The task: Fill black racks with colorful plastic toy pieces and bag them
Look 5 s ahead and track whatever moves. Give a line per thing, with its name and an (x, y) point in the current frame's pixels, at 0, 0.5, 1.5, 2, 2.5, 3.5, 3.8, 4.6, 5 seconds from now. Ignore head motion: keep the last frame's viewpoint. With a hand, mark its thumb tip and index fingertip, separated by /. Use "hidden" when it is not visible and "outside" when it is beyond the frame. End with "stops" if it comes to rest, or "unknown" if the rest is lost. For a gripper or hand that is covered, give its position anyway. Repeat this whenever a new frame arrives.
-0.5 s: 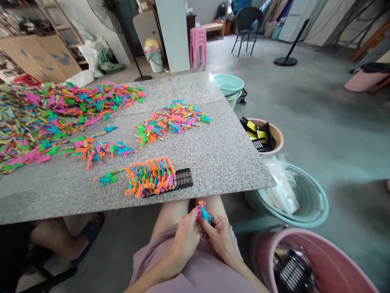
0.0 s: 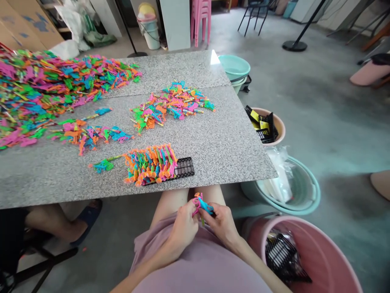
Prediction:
pink and blue toy gun: (203, 205) (200, 209) (199, 202) (203, 206) (190, 168) (178, 170) (178, 167) (178, 167) hidden
green and blue toy gun: (105, 165) (105, 165) (105, 165) (105, 165) (105, 165) (105, 165) (107, 164) (176, 119) (196, 148)
right hand: (200, 209)/(206, 220) (198, 215)/(207, 226) (201, 205)/(207, 223) (208, 212)/(211, 215) (187, 182)/(189, 181) (179, 179)/(176, 175) (193, 172)/(194, 167) (179, 138)/(183, 142) (189, 157)/(189, 155)

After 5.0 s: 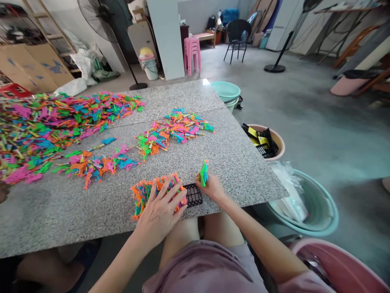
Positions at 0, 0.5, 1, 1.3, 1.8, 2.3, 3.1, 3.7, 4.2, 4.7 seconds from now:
green and blue toy gun: (204, 173) (185, 181) (180, 172) (180, 172) (180, 172) (180, 172) hidden hidden hidden hidden
green and blue toy gun: (208, 127) (208, 127) (208, 127) (208, 129) (209, 156) (197, 179) (185, 185) (185, 185) (186, 181) hidden
pink and blue toy gun: hidden hidden hidden hidden hidden hidden hidden hidden (191, 133) (192, 145)
left hand: (183, 204)/(187, 192) (185, 202)/(188, 191) (184, 203)/(189, 191) (179, 193)/(184, 182) (180, 189)/(183, 179) (180, 189)/(182, 179) (181, 189)/(183, 177) (178, 191)/(181, 176) unknown
right hand: (196, 182)/(196, 179) (184, 185)/(180, 184) (199, 157)/(196, 152) (211, 137)/(208, 137) (205, 146)/(203, 149) (189, 192)/(188, 190) (185, 193)/(184, 191) (183, 192)/(181, 190) (194, 141)/(191, 137) (191, 157)/(190, 154)

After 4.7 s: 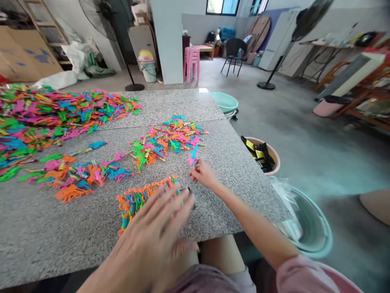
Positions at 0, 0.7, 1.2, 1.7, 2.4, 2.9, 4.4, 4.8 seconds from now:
pink and blue toy gun: (194, 157) (177, 191) hidden hidden hidden hidden hidden hidden
pink and blue toy gun: hidden hidden (196, 141) (209, 159) (183, 197) hidden hidden hidden
left hand: (193, 234)/(191, 193) (180, 209)/(185, 188) (178, 209)/(183, 193) (180, 209)/(183, 192) (185, 210)/(189, 192) (178, 205)/(182, 191) (175, 213)/(178, 203) (175, 214)/(180, 201)
right hand: (192, 170)/(191, 167) (176, 190)/(175, 193) (193, 161)/(189, 155) (199, 173)/(201, 161) (182, 205)/(178, 184) (195, 156)/(193, 147) (173, 195)/(170, 192) (172, 190)/(168, 186)

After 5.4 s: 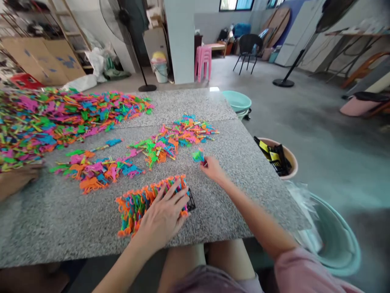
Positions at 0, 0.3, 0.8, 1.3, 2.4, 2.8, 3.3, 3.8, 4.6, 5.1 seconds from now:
green and blue toy gun: (199, 157) (207, 198) (190, 205) hidden hidden hidden hidden hidden hidden hidden
blue and orange toy gun: hidden hidden hidden hidden (204, 144) (204, 144) (201, 146) (195, 197) (187, 202) hidden
green and blue toy gun: hidden hidden hidden hidden (183, 147) (183, 147) (183, 147) (183, 147) (183, 147) (187, 165)
left hand: (185, 214)/(190, 202) (185, 213)/(190, 201) (190, 212)/(195, 192) (187, 210)/(191, 195) (180, 212)/(187, 200) (179, 215)/(189, 199) (180, 217)/(191, 195) (182, 214)/(190, 194) (188, 215)/(191, 194) (181, 213)/(186, 200)
right hand: (200, 168)/(200, 168) (192, 208)/(193, 208) (191, 207)/(187, 201) (199, 159)/(194, 153) (181, 190)/(180, 191) (183, 185)/(178, 182) (207, 153)/(205, 151) (190, 208)/(190, 207) (189, 209)/(187, 204) unknown

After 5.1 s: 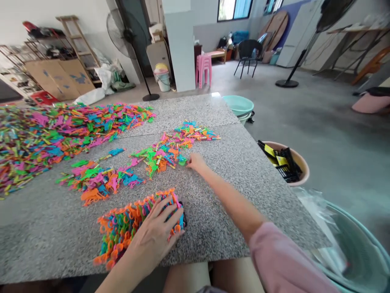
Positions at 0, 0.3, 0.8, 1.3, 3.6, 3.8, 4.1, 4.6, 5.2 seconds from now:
green and blue toy gun: (187, 174) (190, 189) (180, 173) (184, 201) hidden hidden hidden hidden hidden
left hand: (180, 226)/(185, 212) (178, 227)/(185, 213) (179, 227)/(185, 212) (179, 226)/(185, 212) outside outside outside outside/(317, 261) outside/(341, 278)

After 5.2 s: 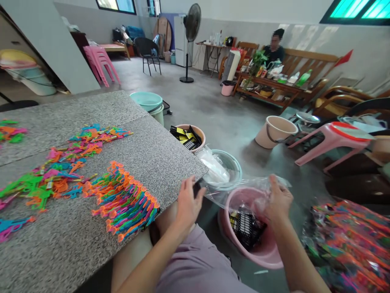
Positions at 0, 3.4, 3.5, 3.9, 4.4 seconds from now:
black plastic rack: (124, 203) (146, 260) (142, 257) (132, 259) (134, 260)
clear plastic bag: (238, 194) (146, 205) (140, 206) (134, 207) (139, 222)
right hand: (261, 175)/(265, 188) (163, 228)/(164, 238) (161, 225)/(160, 232) (164, 213)/(158, 215) (176, 247)/(172, 255)

